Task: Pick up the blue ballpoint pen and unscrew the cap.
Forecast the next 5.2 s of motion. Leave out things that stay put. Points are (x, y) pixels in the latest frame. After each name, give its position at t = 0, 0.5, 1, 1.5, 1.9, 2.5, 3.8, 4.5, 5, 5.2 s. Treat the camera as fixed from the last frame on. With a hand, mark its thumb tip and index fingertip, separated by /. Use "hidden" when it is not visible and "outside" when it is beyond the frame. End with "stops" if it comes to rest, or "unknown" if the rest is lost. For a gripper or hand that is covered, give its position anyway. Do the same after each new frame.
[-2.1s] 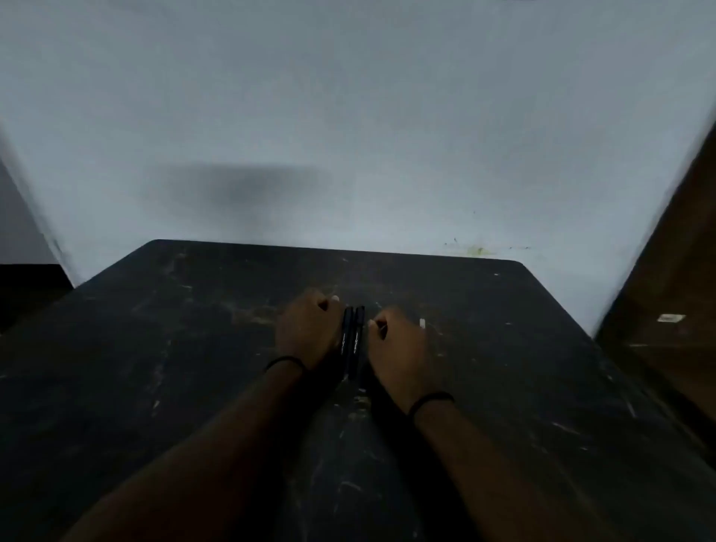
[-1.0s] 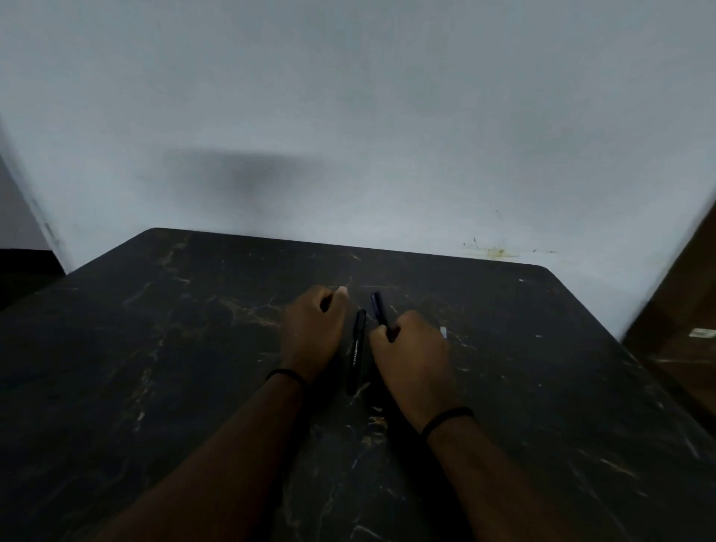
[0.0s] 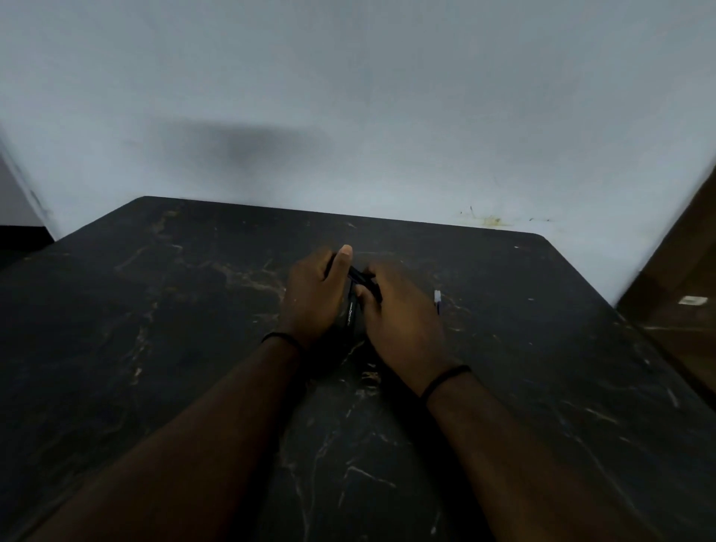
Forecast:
black pen barrel: (374, 289) (371, 288) (371, 290) (385, 286) (393, 269) (372, 301) (372, 281) (375, 281) (378, 285) (378, 289)
black pen cap: (355, 274) (353, 275) (345, 272) (316, 302) (310, 318) stops
pen grip section with blue tip: hidden hidden hidden (364, 274) (377, 254) (350, 260) (346, 258) (343, 260) (347, 262) (350, 264)
left hand: (343, 245)/(334, 280) (338, 248)/(343, 278) (326, 240)/(334, 270) (312, 258)/(301, 285) (311, 238)/(303, 253) (351, 257)/(370, 251) (347, 253)/(361, 252) (342, 254)/(357, 252) (347, 255)/(361, 256) (349, 256)/(363, 257)
right hand: (364, 282)/(364, 282) (361, 278)/(374, 306) (356, 275)/(379, 309) (369, 272)/(385, 301) (388, 267)/(390, 264) (365, 272)/(348, 295) (362, 271)/(354, 289) (363, 270)/(358, 289) (361, 278)/(363, 293) (358, 282)/(363, 284)

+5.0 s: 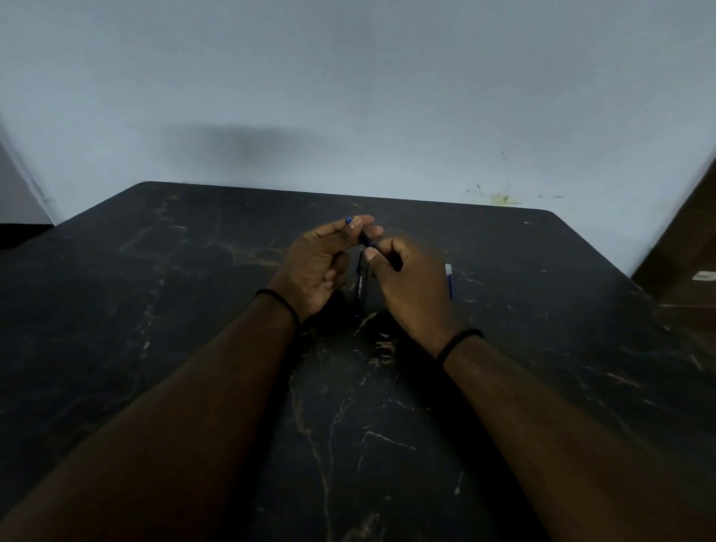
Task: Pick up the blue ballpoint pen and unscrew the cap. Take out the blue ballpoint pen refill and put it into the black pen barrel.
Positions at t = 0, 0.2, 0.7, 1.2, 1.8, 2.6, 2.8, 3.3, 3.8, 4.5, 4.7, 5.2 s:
black pen barrel: (388, 256) (389, 261) (394, 259) (394, 259) (392, 261) (400, 258) (402, 258) (403, 256) (409, 259) (376, 230) (384, 232) (385, 232)
pen grip section with blue tip: (357, 229) (361, 231) (363, 231) (363, 230) (360, 232) (316, 227) (313, 234) (305, 251) (297, 270) stops
blue pen refill: hidden hidden hidden hidden hidden (369, 235) (371, 234) (377, 231) (435, 199) (464, 203) (492, 206) hidden
left hand: (355, 227)/(370, 227) (357, 228)/(372, 228) (358, 228)/(372, 231) (360, 228)/(374, 230) (355, 227)/(369, 229) (302, 199)/(313, 231) (316, 238)/(307, 263) (314, 229)/(295, 244) (412, 258)/(415, 240) (382, 235)/(372, 239) (388, 238)/(379, 241) (389, 240)/(380, 241)
right hand: (370, 249)/(373, 265) (367, 253)/(373, 255) (379, 248)/(374, 267) (376, 250)/(371, 260) (373, 254)/(378, 256) (384, 247)/(385, 262) (384, 246)/(387, 264) (386, 242)/(387, 259) (428, 210)/(431, 212) (465, 203)/(485, 183) (496, 208)/(490, 188) (457, 265)/(464, 271)

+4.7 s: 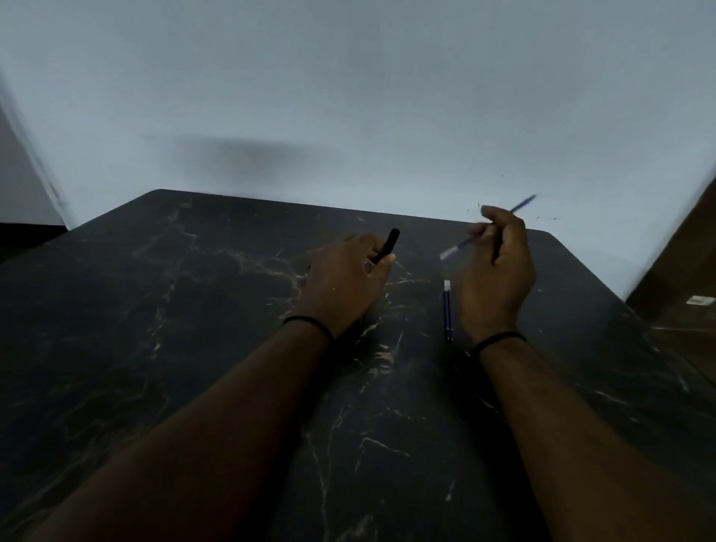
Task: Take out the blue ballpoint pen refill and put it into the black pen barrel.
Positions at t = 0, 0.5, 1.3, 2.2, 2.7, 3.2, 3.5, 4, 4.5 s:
black pen barrel: (387, 247) (387, 247) (387, 247) (386, 247) (380, 245) (372, 241) (375, 244) (388, 252) (402, 255)
blue pen refill: (450, 311) (450, 311) hidden hidden (430, 241) (413, 243) (457, 222) (453, 225) (422, 220)
dark pen refill with white end: (446, 311) (446, 311) (443, 292) (408, 297) (413, 311) stops
left hand: (390, 253)/(382, 255) (391, 255)/(383, 256) (390, 253)/(382, 256) (390, 254)/(380, 256) (385, 251)/(378, 253) (375, 250)/(370, 250) (376, 249)/(373, 245) (386, 253)/(388, 243) (393, 251)/(388, 255)
right hand: (493, 229)/(487, 209) (455, 281)/(462, 287) (448, 278)/(460, 288) (408, 291)/(424, 293) (429, 241)/(436, 244) (422, 242)/(419, 223) (440, 226)/(424, 228) (433, 227)/(427, 231) (410, 238)/(411, 243)

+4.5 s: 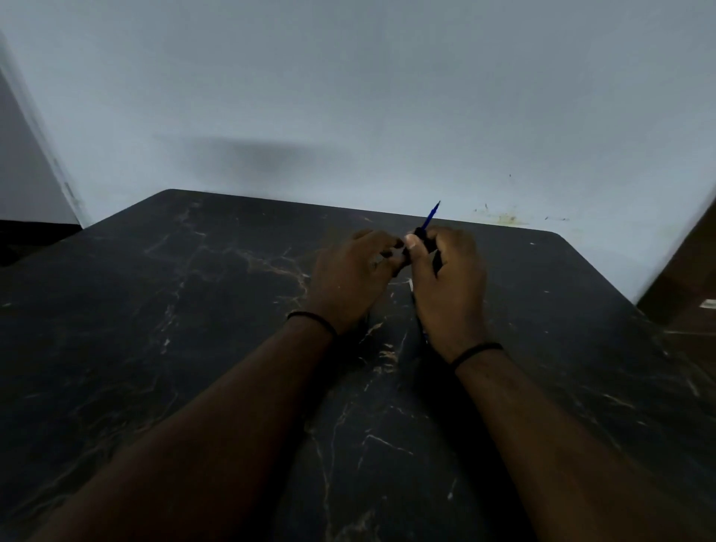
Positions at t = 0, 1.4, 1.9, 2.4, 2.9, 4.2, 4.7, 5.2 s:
black pen barrel: (407, 255) (410, 262) (410, 263) (407, 268) (397, 275) (402, 268) stops
pen grip section with blue tip: hidden hidden hidden (335, 231) (339, 235) (368, 244) stops
blue pen refill: (427, 220) (433, 224) (432, 224) (378, 246) (364, 254) hidden hidden hidden
left hand: (399, 250)/(394, 255) (334, 269)/(318, 269) (327, 258)/(311, 268) (325, 220)/(340, 235) (328, 224)/(345, 237) (367, 233)/(372, 249) (363, 237)/(374, 246) (363, 239)/(374, 246)
right hand: (415, 238)/(417, 243) (418, 241)/(420, 254) (416, 242)/(417, 254) (388, 256)/(389, 264) (378, 262)/(381, 272) (390, 258)/(394, 281) (386, 261)/(392, 265) (387, 270)/(397, 266)

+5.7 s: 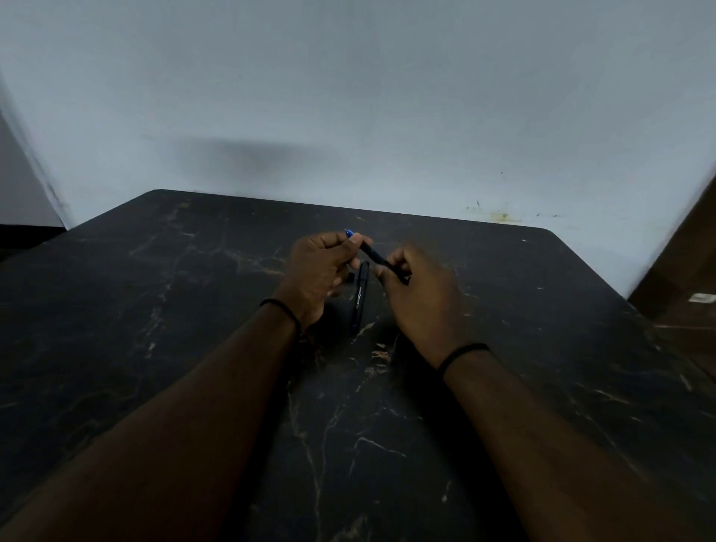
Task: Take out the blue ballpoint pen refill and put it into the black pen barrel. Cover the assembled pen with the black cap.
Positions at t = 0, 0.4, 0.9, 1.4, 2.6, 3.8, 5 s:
black pen barrel: (392, 267) (390, 268) (386, 269) (383, 269) (379, 272) (388, 272) (372, 267)
black pen cap: (343, 276) (343, 276) (343, 276) (343, 276) (317, 240) (355, 255) (347, 247)
left hand: (354, 238)/(368, 244) (355, 239)/(369, 245) (360, 231)/(369, 249) (355, 231)/(367, 249) (307, 237)/(312, 225) (337, 241)/(349, 234) (332, 230)/(346, 243)
right hand: (380, 266)/(389, 273) (379, 267)/(389, 272) (372, 269)/(377, 267) (372, 265)/(378, 287) (371, 269)/(373, 281) (379, 267)/(379, 285) (384, 256)/(367, 277)

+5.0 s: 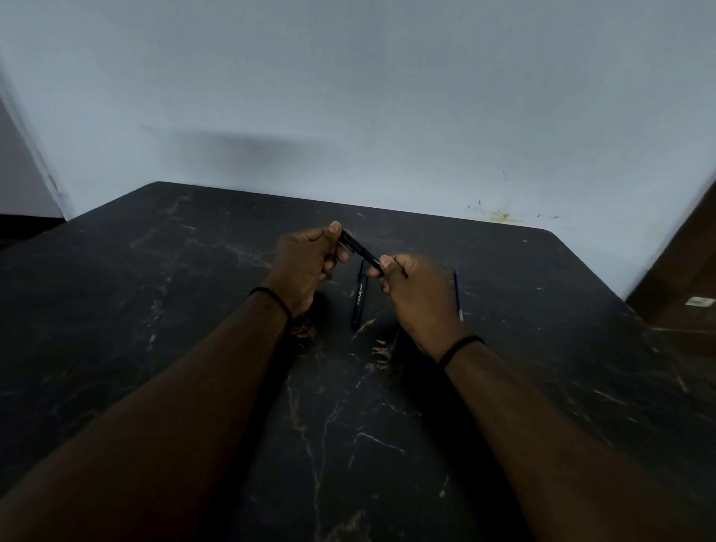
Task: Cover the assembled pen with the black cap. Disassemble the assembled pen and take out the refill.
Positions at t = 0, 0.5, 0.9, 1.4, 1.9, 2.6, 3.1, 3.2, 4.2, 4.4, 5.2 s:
black pen barrel: (375, 264) (385, 255) (418, 228) (376, 278) (368, 289) (357, 305) stops
black pen cap: (350, 242) (357, 227) (423, 192) (369, 261) (363, 265) (366, 268) stops
dark ballpoint pen with blue tip: (360, 295) (360, 295) (362, 283) (305, 236) (310, 237) (377, 234) (412, 238) (391, 250) (375, 262) (394, 259) (405, 242)
dark blue pen cap: (364, 274) (364, 274) (364, 268) (300, 215) (307, 216) (390, 208) (404, 220) (375, 234) (352, 248) (319, 243) (326, 231)
left hand: (335, 226)/(349, 239) (336, 211)/(352, 234) (375, 272)/(346, 280) (307, 230)/(309, 248) (312, 231)/(311, 246) (377, 235)/(375, 243) (371, 218)/(367, 248) (367, 211)/(371, 244) (331, 211)/(333, 247) (297, 216)/(305, 250) (343, 218)/(343, 237)
right hand: (387, 253)/(368, 274) (381, 249)/(382, 275) (414, 233)/(416, 247) (372, 271)/(384, 291) (358, 269)/(375, 274) (414, 224)/(406, 238) (406, 234)/(406, 242) (382, 244)/(382, 248) (366, 255)/(388, 291) (382, 250)/(399, 286) (398, 243)/(401, 244)

